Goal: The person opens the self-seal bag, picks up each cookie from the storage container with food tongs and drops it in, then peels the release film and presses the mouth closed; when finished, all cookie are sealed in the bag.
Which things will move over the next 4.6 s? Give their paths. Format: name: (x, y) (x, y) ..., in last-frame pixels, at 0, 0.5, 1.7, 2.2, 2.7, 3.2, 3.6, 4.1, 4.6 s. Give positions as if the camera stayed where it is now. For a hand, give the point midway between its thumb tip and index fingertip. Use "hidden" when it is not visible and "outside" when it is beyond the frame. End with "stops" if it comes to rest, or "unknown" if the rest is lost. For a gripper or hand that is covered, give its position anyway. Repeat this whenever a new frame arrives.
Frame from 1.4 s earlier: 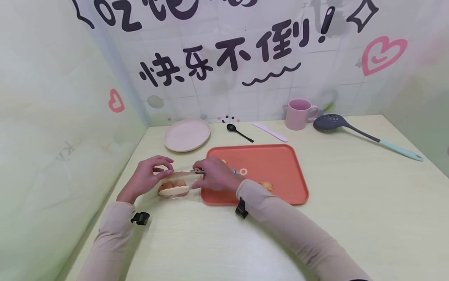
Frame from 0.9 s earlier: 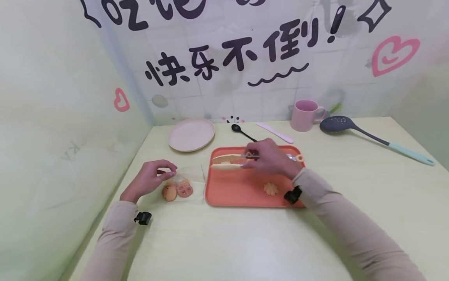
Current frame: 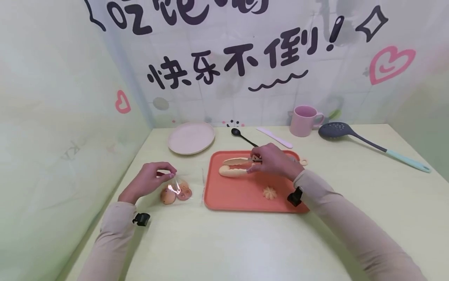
food tongs with beige tips: (258, 164) (239, 174) (246, 171) (313, 186) (310, 188) (269, 180) (242, 179) (226, 179) (214, 179)
small round tan cookie: (224, 169) (203, 189) (189, 185) stops
flower-shaped cookie: (269, 193) (269, 193) (269, 193) (269, 193) (265, 189) (227, 184) (204, 182) (191, 182) (181, 183)
right hand: (252, 168) (231, 181) (237, 178) (302, 189) (300, 191) (260, 183) (234, 182) (218, 184) (208, 184)

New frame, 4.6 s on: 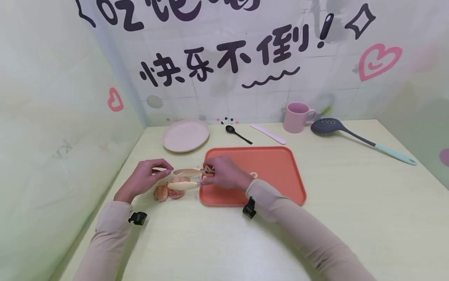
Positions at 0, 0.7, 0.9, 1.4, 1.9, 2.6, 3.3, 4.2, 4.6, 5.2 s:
clear self-seal bag: (176, 186) (178, 187) (178, 187) (178, 187) (180, 186) (174, 173) (183, 160) (211, 166) (207, 173) (196, 166)
food tongs with beige tips: (209, 176) (276, 166) (314, 167) (351, 166) (349, 169) (345, 169) (349, 171) stops
left hand: (171, 172) (175, 180) (176, 176) (193, 168) (193, 171) (166, 152) (177, 132) (213, 139) (203, 147) (177, 136)
right hand: (203, 181) (270, 171) (305, 168) (347, 167) (345, 168) (344, 165) (266, 158) (212, 135) (204, 142) (246, 119)

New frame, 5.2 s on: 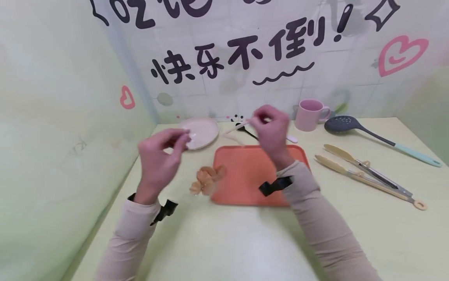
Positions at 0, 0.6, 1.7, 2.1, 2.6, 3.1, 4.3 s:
clear self-seal bag: (206, 165) (174, 158) (223, 158) (236, 160) (252, 164) (253, 161) (229, 168)
thin release film strip: (236, 129) (344, 163) (352, 199) stops
left hand: (188, 134) (161, 130) (216, 127) (220, 133) (226, 143) stops
right hand: (257, 118) (359, 154) (244, 149) (258, 146) (278, 146) (285, 148) (226, 154)

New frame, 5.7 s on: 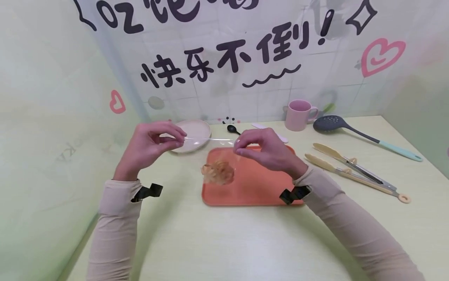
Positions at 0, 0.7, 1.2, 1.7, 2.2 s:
clear self-seal bag: (213, 161) (228, 159) (221, 155) (181, 162) (185, 178)
left hand: (182, 144) (195, 149) (195, 150) (166, 157) (173, 168)
right hand: (236, 154) (222, 140) (219, 132) (202, 149) (198, 160)

